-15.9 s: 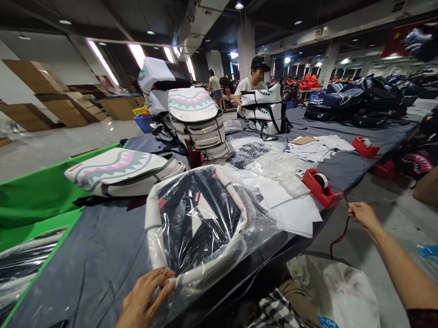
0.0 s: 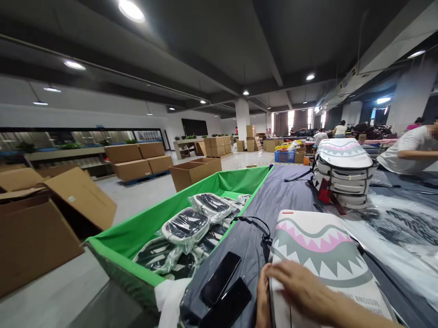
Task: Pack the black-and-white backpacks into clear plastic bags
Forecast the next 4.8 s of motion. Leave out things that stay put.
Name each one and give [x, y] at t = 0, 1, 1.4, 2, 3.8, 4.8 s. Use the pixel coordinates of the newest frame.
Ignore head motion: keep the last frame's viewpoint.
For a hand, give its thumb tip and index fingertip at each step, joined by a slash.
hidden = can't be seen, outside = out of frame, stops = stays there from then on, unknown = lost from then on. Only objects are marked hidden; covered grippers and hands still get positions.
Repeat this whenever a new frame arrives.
white backpack with pink and grey shark mouth: [322, 269] [319, 267] [320, 279] [334, 284] [326, 273] [311, 278]
left hand: [273, 276]/[270, 266] [276, 302]/[268, 314] outside outside outside outside
right hand: [278, 271]/[270, 268] [271, 255]/[274, 257] [288, 263]/[284, 265] outside outside outside

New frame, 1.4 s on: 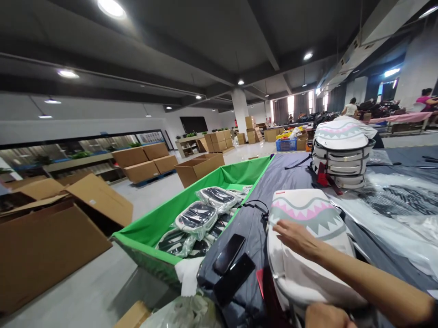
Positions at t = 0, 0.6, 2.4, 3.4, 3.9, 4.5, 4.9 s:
white backpack with pink and grey shark mouth: [311, 246] [321, 247] [317, 241] [304, 246] [302, 240] [306, 241] [306, 241]
left hand: [344, 312]/[343, 323] [338, 304]/[336, 283] outside outside outside outside outside
right hand: [283, 235]/[280, 237] [387, 318]/[374, 303] outside [420, 324]/outside outside outside outside

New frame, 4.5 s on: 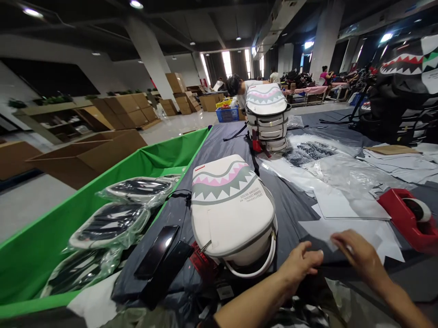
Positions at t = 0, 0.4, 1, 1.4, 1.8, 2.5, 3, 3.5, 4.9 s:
white backpack with pink and grey shark mouth: [231, 211] [231, 211] [234, 208] [233, 209] [228, 208] [229, 209] [233, 211] [233, 209] [230, 199]
white tissue paper sheet: [328, 233] [309, 278] [251, 282] [265, 279] [272, 267] [258, 268] [259, 267] [258, 267] [244, 225]
left hand: [322, 256]/[316, 247] [297, 295]/[305, 286] [223, 273]/[216, 267] [255, 268]/[254, 264] [250, 277]/[254, 271] [249, 278]/[252, 272] [245, 277]/[243, 273] [247, 278]/[244, 274] [231, 233]/[213, 236]
right hand: [334, 243]/[329, 243] [311, 277]/[307, 262] [278, 253]/[263, 258] [278, 256]/[262, 261] [284, 239]/[290, 243] [278, 246]/[266, 245] [278, 255]/[272, 254] [274, 249]/[272, 255] [262, 206]/[257, 211]

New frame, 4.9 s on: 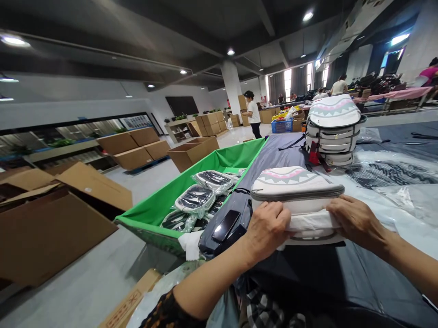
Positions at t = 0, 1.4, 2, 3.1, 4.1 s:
white backpack with pink and grey shark mouth: [298, 199] [291, 208] stops
white tissue paper sheet: [311, 223] [308, 266] [308, 265] [300, 269] [306, 272]
left hand: [299, 226]/[284, 223] [289, 261]/[291, 255] [287, 260]/[289, 262] [296, 265]/[297, 264] [303, 288]/[309, 282]
right hand: [332, 212]/[326, 215] [329, 255]/[317, 254] [331, 250]/[324, 255] [308, 273]/[306, 275] [341, 270]/[329, 264]

